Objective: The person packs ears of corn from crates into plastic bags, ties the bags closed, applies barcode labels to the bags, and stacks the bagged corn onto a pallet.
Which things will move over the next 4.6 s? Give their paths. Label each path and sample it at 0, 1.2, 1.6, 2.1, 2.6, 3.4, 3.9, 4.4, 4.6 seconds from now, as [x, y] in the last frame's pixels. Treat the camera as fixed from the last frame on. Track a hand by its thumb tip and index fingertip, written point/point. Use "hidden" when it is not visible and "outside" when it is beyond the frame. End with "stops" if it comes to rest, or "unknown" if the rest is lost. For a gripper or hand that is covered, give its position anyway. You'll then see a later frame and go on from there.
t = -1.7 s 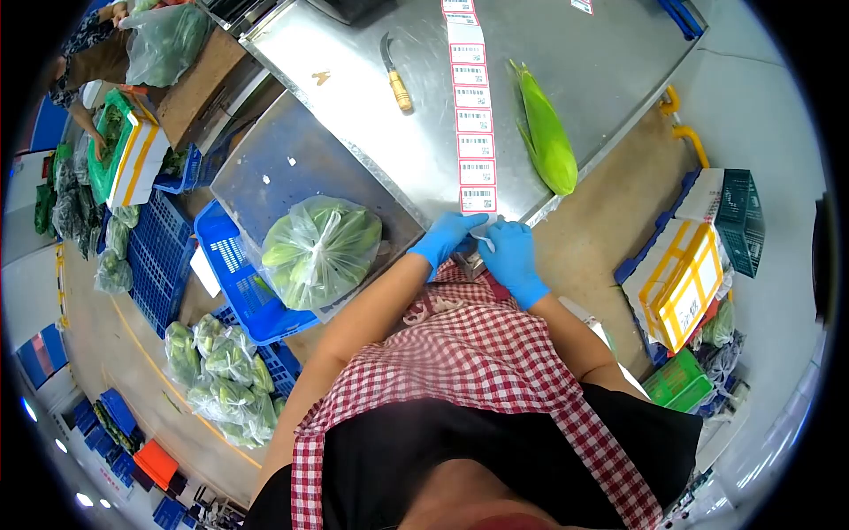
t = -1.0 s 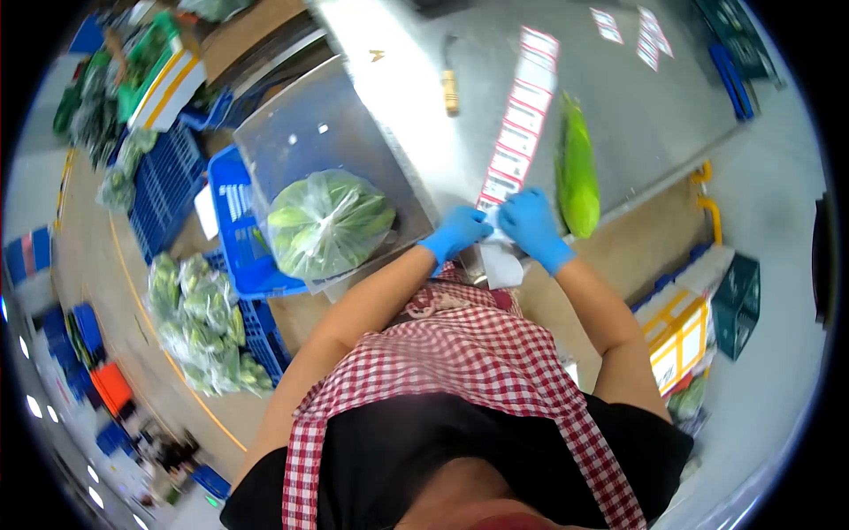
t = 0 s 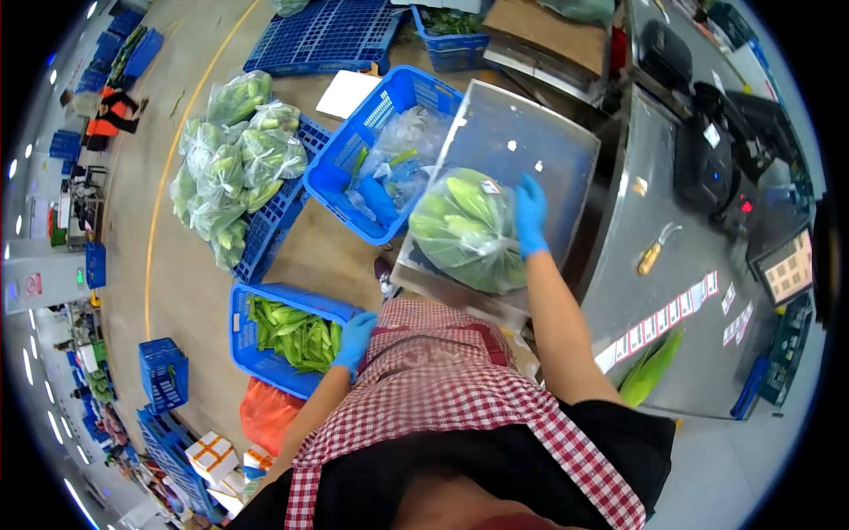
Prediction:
tied clear bag of corn: [467, 231] [248, 193] [143, 193] [218, 137] stops
small clear plastic bag: hidden hidden hidden hidden hidden hidden [690, 414] [659, 414] [642, 437]
left hand: [374, 320]/[376, 319] [173, 220]/[174, 218] [279, 335]/[283, 337] [281, 349]/[284, 350] [355, 364]/[355, 365] [465, 334]/[460, 338] [515, 434]/[512, 433] [583, 452]/[579, 448] [632, 441]/[623, 437]
right hand: [516, 191]/[520, 183] [192, 185]/[197, 175] [118, 203]/[120, 201] [408, 283]/[414, 281] [468, 457]/[468, 450] [609, 458]/[609, 454] [692, 413]/[692, 414] [645, 423]/[642, 426] [622, 456]/[621, 453]

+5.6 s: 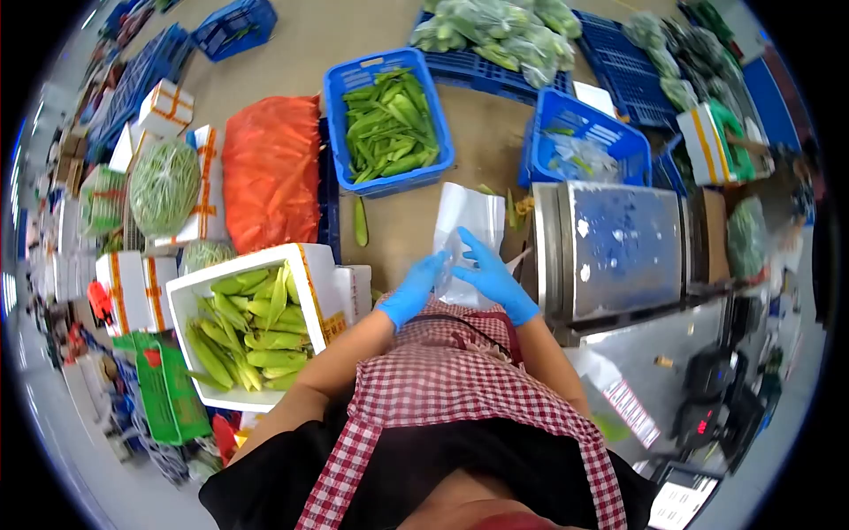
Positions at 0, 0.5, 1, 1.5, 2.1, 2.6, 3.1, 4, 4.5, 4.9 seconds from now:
small clear plastic bag: [468, 238] [464, 140] [419, 101] [329, 37] [361, 105] [377, 117] [373, 119] [361, 128] [351, 126] [359, 129]
green ears of corn in husks: hidden hidden hidden hidden hidden [406, 112] [395, 102] [356, 130] [383, 119] [361, 129]
green ears of corn in husks: hidden hidden hidden hidden hidden hidden hidden hidden [348, 119] [356, 134]
left hand: [446, 255]/[453, 256] [454, 137]/[458, 141] [344, 130]/[342, 127] [296, 50]/[293, 44] [361, 130]/[365, 136] [373, 122]/[373, 127] [364, 127]/[367, 130] [350, 135]/[359, 137] [343, 131]/[352, 132] [350, 136]/[360, 136]
right hand: [457, 266]/[464, 234] [477, 135]/[473, 144] [476, 72]/[468, 70] [367, 5]/outside [414, 98]/[410, 99] [409, 107]/[411, 106] [394, 100]/[399, 102] [366, 121]/[361, 118] [375, 119]/[373, 120] [363, 131]/[354, 131]

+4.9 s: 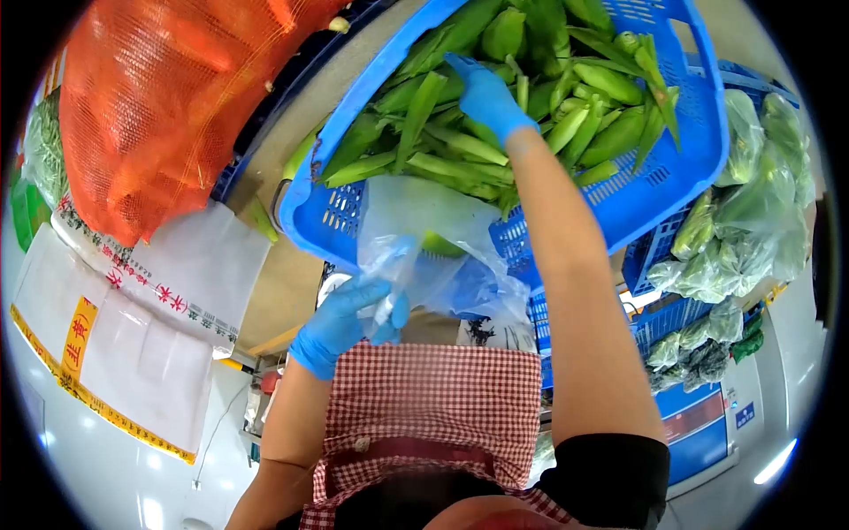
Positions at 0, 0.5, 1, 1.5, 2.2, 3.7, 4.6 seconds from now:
small clear plastic bag: [431, 245] [424, 247] [455, 252] [463, 238] [498, 498] [455, 510] [472, 507]
green ears of corn in husks: [448, 85] [548, 150] [480, 256] [481, 250] hidden hidden hidden
green ear of corn in husk: [614, 136] [614, 136] [614, 136] [605, 138] [444, 418] [456, 506] hidden
left hand: [379, 280]/[405, 284] [385, 286]/[409, 295] [376, 313]/[396, 279] [415, 313]/[427, 317] outside [482, 509]/[480, 506] [469, 504]/[473, 501]
right hand: [469, 88]/[457, 58] [533, 187]/[535, 153] [574, 166]/[590, 153] [602, 122]/[622, 118] [455, 445]/[457, 420] [434, 513]/[438, 512] [469, 508]/[475, 504]

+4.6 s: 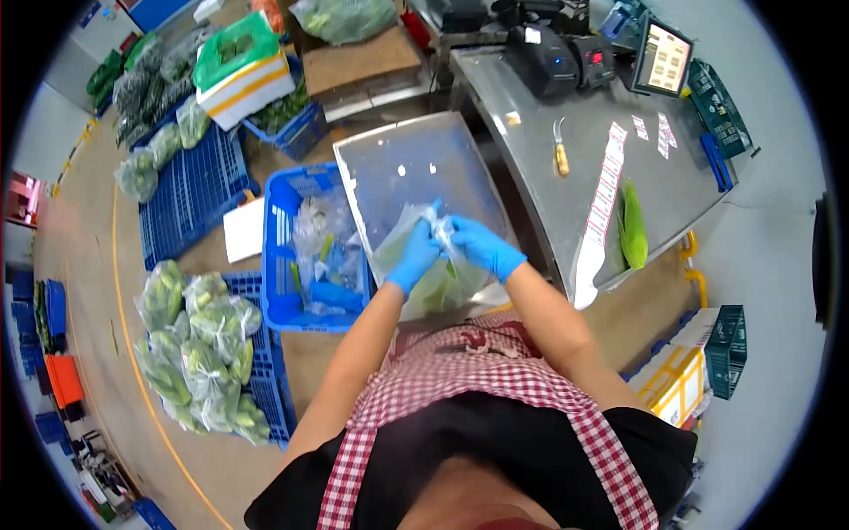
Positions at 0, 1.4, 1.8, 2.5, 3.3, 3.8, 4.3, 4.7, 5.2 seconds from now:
long strip of barcode labels: [601, 212] [601, 212] [601, 212] [602, 208] [598, 203] [597, 201] [601, 187] [597, 204] [597, 204]
red-edged barcode label: hidden hidden hidden [601, 232] [611, 221] [607, 222] [582, 158] [463, 241] hidden
left hand: [446, 239]/[442, 206] [439, 246]/[440, 227] [418, 256]/[416, 263] [470, 259]/[468, 245] [605, 247]/[603, 249] [605, 240]/[602, 244] [590, 231]/[574, 216] [486, 329]/[480, 324] [387, 434]/[392, 431]
right hand: [447, 239]/[435, 227] [438, 239]/[430, 238] [457, 235]/[457, 237] [599, 232]/[606, 236] [612, 235]/[611, 234] [612, 227]/[613, 229] [585, 167]/[583, 163] [467, 244]/[466, 243] [399, 285]/[398, 273]

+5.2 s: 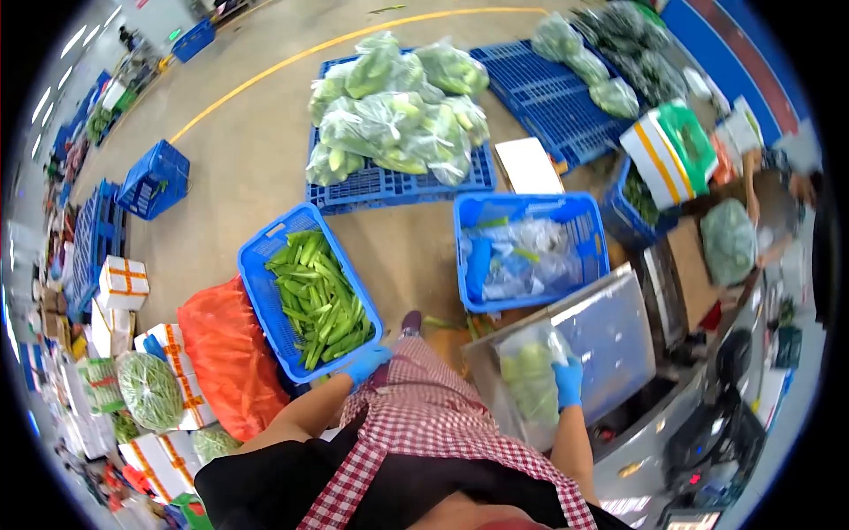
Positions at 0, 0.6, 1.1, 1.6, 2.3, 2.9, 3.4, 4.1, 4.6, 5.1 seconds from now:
small clear plastic bag: [533, 380] [367, 75] [400, 91] stops
large clear plastic bag: hidden hidden hidden hidden [498, 503] [468, 509] [405, 486] [348, 464] [244, 365] [238, 298]
left hand: [387, 356]/[388, 359] [329, 348]/[331, 351] [352, 394]/[357, 397] [353, 452]/[351, 452] [372, 481]/[373, 479] [431, 502]/[423, 497] [397, 500]/[399, 494] [283, 464]/[260, 452] [189, 352]/[185, 340] [247, 366]/[248, 361]
right hand: [551, 361]/[558, 358] [393, 46]/[389, 43] [465, 422]/[464, 421] [477, 509]/[474, 510] [503, 510]/[498, 513] outside/[412, 529] [414, 515]/[415, 499] [421, 445]/[415, 437] [294, 292]/[295, 283] [294, 276]/[290, 275]

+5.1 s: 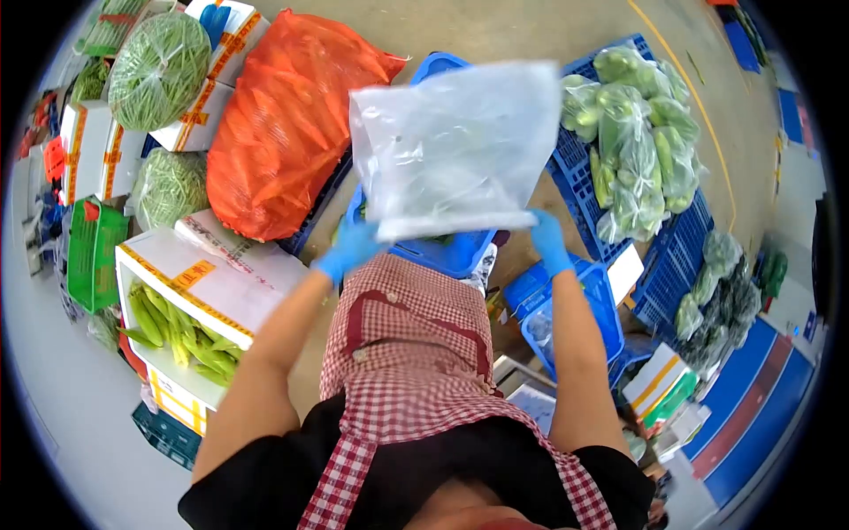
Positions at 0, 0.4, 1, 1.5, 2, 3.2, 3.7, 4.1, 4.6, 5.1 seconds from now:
large clear plastic bag: [454, 148] [465, 204] [440, 197] [422, 163] [411, 163] [411, 182] [411, 193] [413, 203] [411, 189] [411, 201]
green ear of corn in husk: hidden [484, 115] [472, 128] [444, 145] [425, 175] hidden hidden hidden hidden hidden
green ear of corn in husk: hidden hidden hidden hidden hidden [454, 155] [410, 180] hidden hidden hidden
green ear of corn in husk: hidden hidden hidden hidden hidden hidden hidden [453, 144] [461, 218] hidden
left hand: [387, 237]/[384, 223] [426, 225]/[422, 225] [381, 230]/[382, 232] [401, 185]/[400, 189] [375, 185]/[381, 192] [388, 210]/[389, 211] [410, 241]/[420, 237] [395, 248]/[403, 250] [417, 235]/[425, 236] [403, 246]/[411, 243]
right hand: [533, 222]/[526, 210] [510, 201]/[503, 202] [478, 129]/[477, 118] [451, 146]/[441, 145] [441, 201]/[432, 201] [461, 159]/[450, 148] [437, 198]/[432, 204] [457, 152]/[447, 144] [469, 207]/[464, 217] [467, 165]/[458, 160]

